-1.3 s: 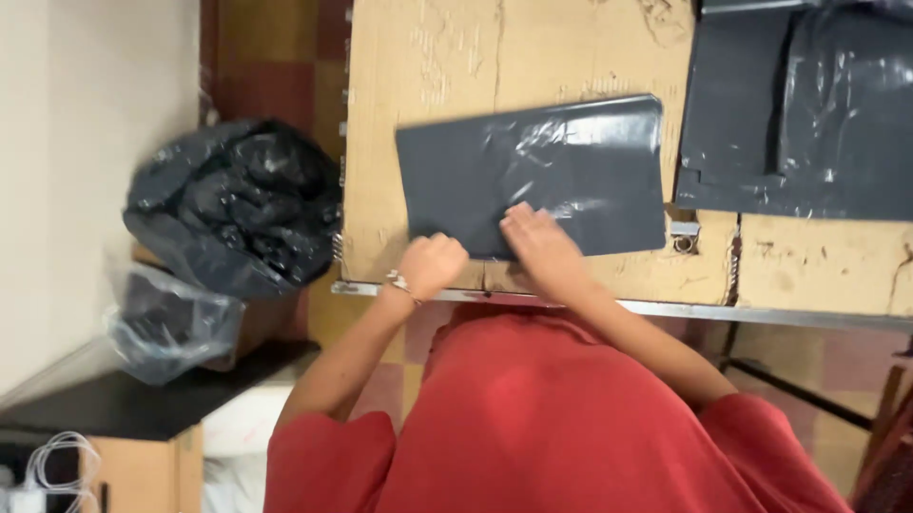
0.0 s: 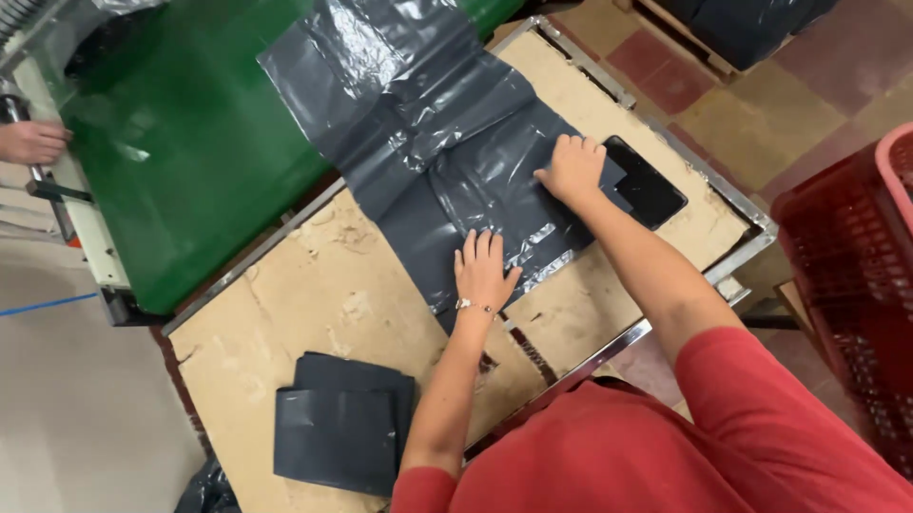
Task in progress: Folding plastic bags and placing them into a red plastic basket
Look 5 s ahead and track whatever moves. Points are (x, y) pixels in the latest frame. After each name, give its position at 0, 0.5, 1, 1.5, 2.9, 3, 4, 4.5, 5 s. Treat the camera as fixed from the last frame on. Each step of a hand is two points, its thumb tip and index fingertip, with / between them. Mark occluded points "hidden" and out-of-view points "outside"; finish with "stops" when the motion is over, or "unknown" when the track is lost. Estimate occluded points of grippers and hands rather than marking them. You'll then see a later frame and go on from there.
dark gray plastic bag: (442, 150) (453, 140) (453, 141) (446, 162) (451, 200) (452, 202) (451, 192) (470, 249) (453, 261)
left hand: (515, 274)/(497, 239) (527, 256)/(514, 243) (513, 258)/(512, 253) (453, 312)/(450, 295) (374, 288)/(384, 282) (398, 287)/(384, 280) (448, 224)/(441, 210) (346, 281)/(380, 257) (400, 326)/(404, 306)
right hand: (538, 177)/(562, 151) (561, 144)/(574, 125) (543, 160)/(559, 137) (530, 179)/(550, 118) (477, 103)/(483, 97) (479, 101)/(487, 95) (461, 86)/(460, 66) (581, 208)/(576, 192) (576, 215)/(567, 193)

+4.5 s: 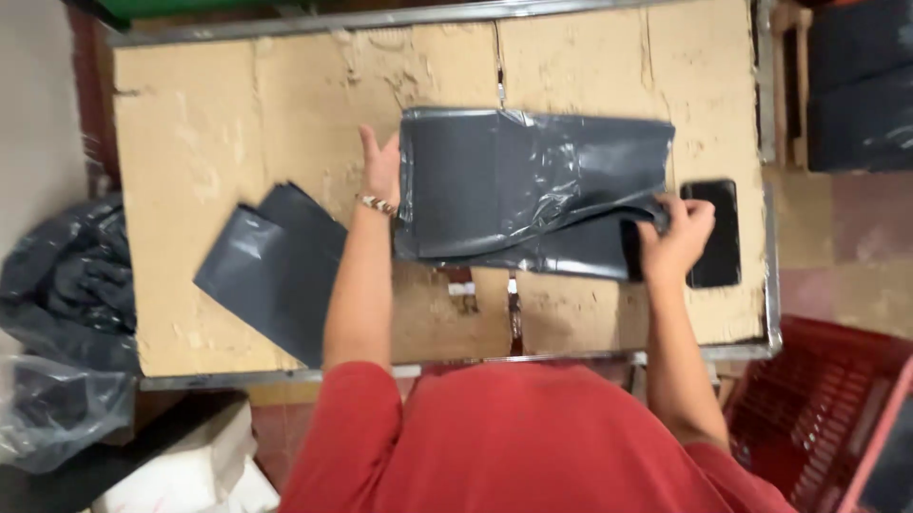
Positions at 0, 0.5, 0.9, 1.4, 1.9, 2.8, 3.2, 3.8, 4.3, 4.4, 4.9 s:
dark gray plastic bag: (528, 190) (521, 183) (526, 194) (539, 226) (586, 237) (517, 299) (393, 323) (313, 265) (307, 258) (313, 259) (375, 360)
stack of folded dark gray plastic bags: (274, 271) (274, 271) (274, 271) (274, 271) (274, 271) (299, 268) (306, 265) (330, 260) (342, 291) (345, 298) (364, 347)
left hand: (366, 124)/(412, 119) (398, 209)/(417, 195) (423, 252)/(416, 226) (513, 308)/(503, 309) (542, 203)/(523, 198) (223, 238)/(195, 217) (263, 209)/(248, 209) (243, 219)/(239, 212) (263, 238)/(234, 204) (275, 227)/(247, 195) (349, 348)/(362, 352)
right hand: (644, 216)/(656, 201) (642, 223)/(652, 199) (625, 270)/(622, 252) (509, 312)/(503, 284) (612, 286)/(595, 282) (550, 298)/(564, 285) (418, 348)/(435, 316) (352, 298)/(371, 281) (271, 378)/(258, 340) (268, 382)/(259, 342) (431, 357)/(428, 320)

